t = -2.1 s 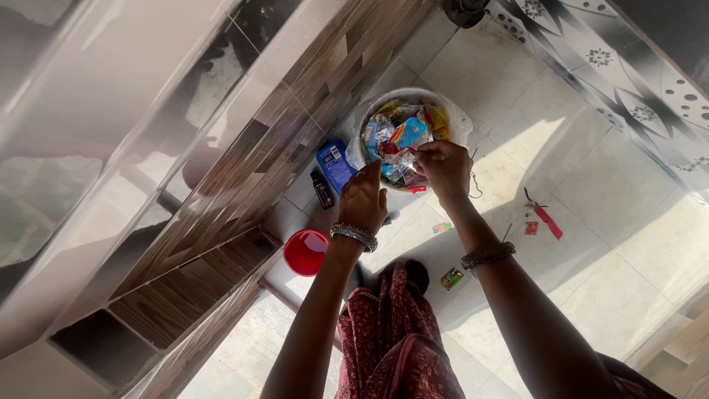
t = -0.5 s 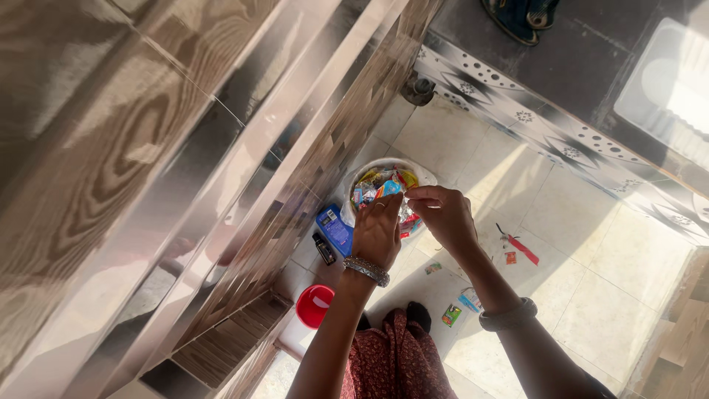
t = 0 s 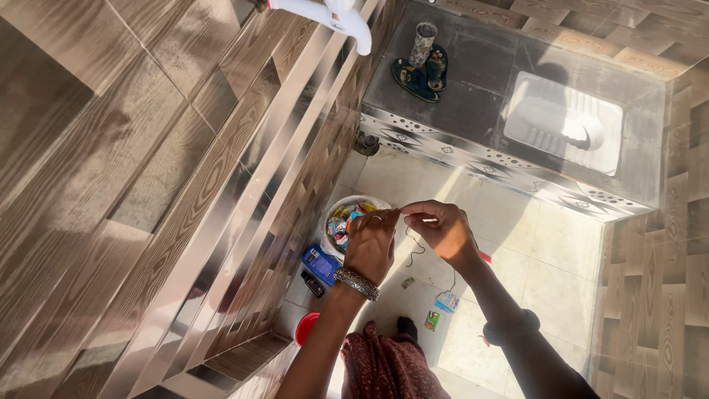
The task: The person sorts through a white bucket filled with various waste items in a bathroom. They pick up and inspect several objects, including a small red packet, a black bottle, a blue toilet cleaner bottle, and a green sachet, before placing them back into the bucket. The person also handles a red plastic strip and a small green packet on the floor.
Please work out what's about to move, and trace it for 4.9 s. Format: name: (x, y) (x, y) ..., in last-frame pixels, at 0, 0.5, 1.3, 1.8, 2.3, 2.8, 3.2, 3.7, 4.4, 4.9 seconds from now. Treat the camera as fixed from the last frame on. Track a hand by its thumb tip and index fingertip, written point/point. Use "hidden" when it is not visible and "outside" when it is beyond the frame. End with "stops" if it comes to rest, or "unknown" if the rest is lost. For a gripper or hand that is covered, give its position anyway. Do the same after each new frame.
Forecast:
left hand: (392, 232)/(396, 209) (485, 256)/(508, 236) outside outside outside outside outside outside (706, 20)/outside (639, 54)/(635, 40)
right hand: (409, 218)/(404, 210) (528, 253)/(524, 244) outside outside outside outside outside outside outside (658, 31)/(646, 34)

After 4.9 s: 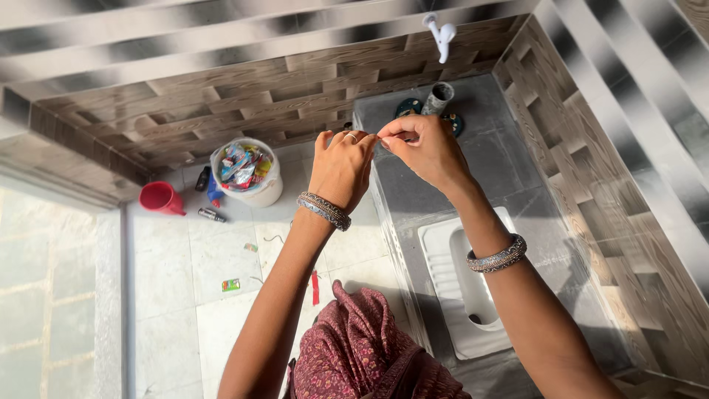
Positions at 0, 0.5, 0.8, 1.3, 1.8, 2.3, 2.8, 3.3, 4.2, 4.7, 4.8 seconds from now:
small red-orange packet: (306, 283) (306, 283) (306, 283) (306, 283) (306, 283) (306, 283) (316, 285) (306, 281) (263, 245) (192, 241) (172, 245)
left hand: (368, 153)/(376, 136) (276, 206)/(277, 188) (251, 234)/(249, 218) (245, 279)/(237, 266) (266, 293)/(262, 285) (295, 293)/(289, 286) (298, 288)/(294, 288) (287, 285)/(287, 285) (226, 254)/(224, 252) (149, 265)/(144, 261) (122, 274)/(116, 270)
right hand: (385, 139)/(382, 136) (288, 189)/(281, 184) (266, 215)/(262, 210) (270, 243)/(269, 239) (284, 272)/(283, 270) (300, 284)/(300, 280) (302, 288)/(302, 283) (290, 283)/(288, 276) (231, 250)/(233, 246) (158, 253)/(156, 249) (132, 262)/(131, 258)

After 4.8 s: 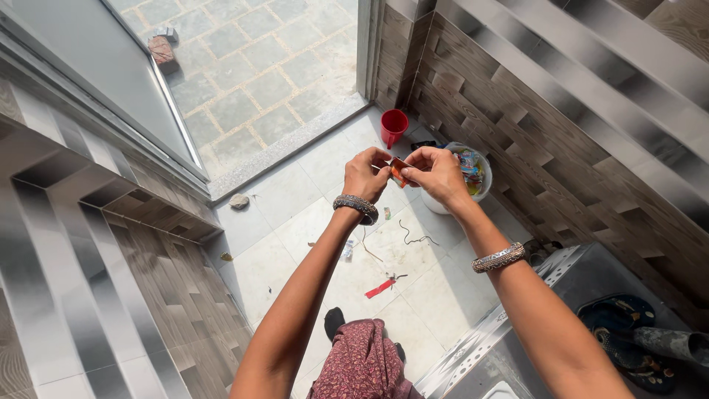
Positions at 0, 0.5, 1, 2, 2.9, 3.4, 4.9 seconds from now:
small red-orange packet: (399, 172) (300, 97) (258, 22) outside outside outside (396, 53)
left hand: (387, 165)/(387, 158) (307, 100)/(307, 92) (271, 37)/(272, 29) outside outside outside (395, 67)/(401, 66)
right hand: (404, 170)/(405, 166) (317, 98)/(321, 97) (284, 34)/(284, 29) outside outside outside (401, 82)/(403, 84)

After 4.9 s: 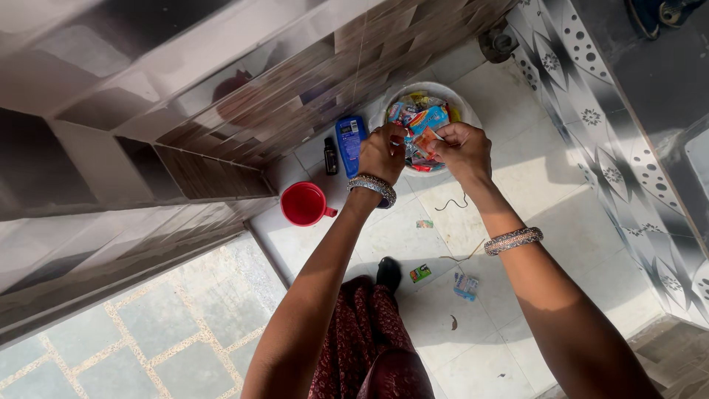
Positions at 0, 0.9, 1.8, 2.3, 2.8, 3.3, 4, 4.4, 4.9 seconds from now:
small red-orange packet: (427, 141) (411, 154) hidden hidden hidden (387, 144) stops
black bottle with gold label: (379, 176) (379, 176) (360, 204) (372, 206) (374, 207) (386, 200) (419, 187) (467, 174) (578, 228)
left hand: (399, 145)/(403, 134) (381, 189)/(383, 181) (353, 226)/(344, 205) (352, 226)/(347, 202) (358, 229)/(343, 203) (364, 223)/(349, 195) (386, 227)/(375, 194) (419, 254)/(420, 209) (548, 363)/(567, 303)
right hand: (432, 142)/(434, 138) (410, 166)/(413, 157) (364, 216)/(367, 209) (369, 224)/(377, 213) (374, 222)/(380, 211) (391, 216)/(395, 201) (450, 228)/(460, 202) (527, 266)/(557, 223) outside

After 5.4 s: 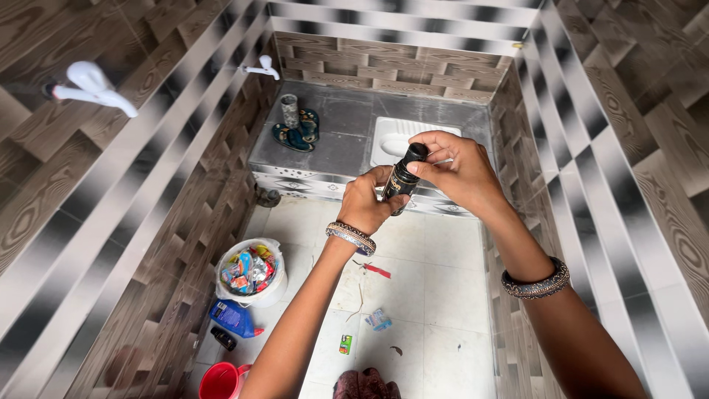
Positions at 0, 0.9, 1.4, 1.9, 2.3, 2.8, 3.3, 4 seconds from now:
black bottle with gold label: (404, 177) (502, 135) (554, 94) (536, 65) (491, 29) (439, 0) outside (291, 9)
left hand: (408, 200)/(397, 173) (501, 156)/(489, 140) (555, 112)/(543, 98) (540, 80)/(529, 67) (494, 43)/(484, 33) (444, 12)/(431, 2) outside (301, 26)/(277, 17)
right hand: (413, 168)/(413, 146) (511, 122)/(516, 98) (566, 80)/(566, 60) (545, 51)/(542, 35) (497, 16)/(494, 1) outside outside outside

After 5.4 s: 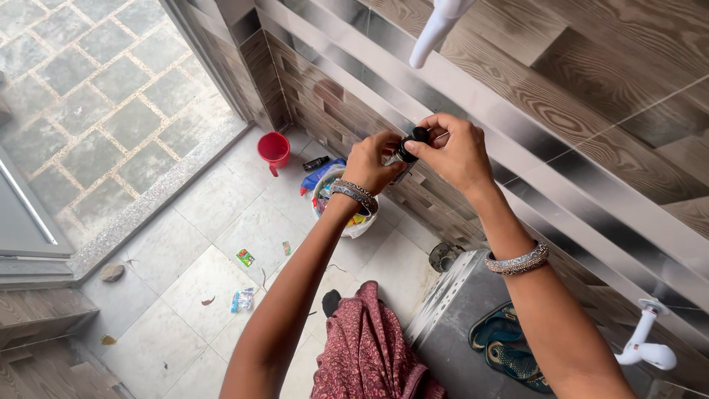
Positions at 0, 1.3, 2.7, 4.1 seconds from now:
black bottle with gold label: (408, 151) (357, 167) (349, 167) hidden
left hand: (404, 163)/(399, 140) (354, 181)/(357, 169) (350, 182)/(352, 171) (187, 162)/(184, 139)
right hand: (411, 146)/(421, 128) (360, 168)/(363, 160) (357, 167)/(351, 158) (189, 146)/(189, 140)

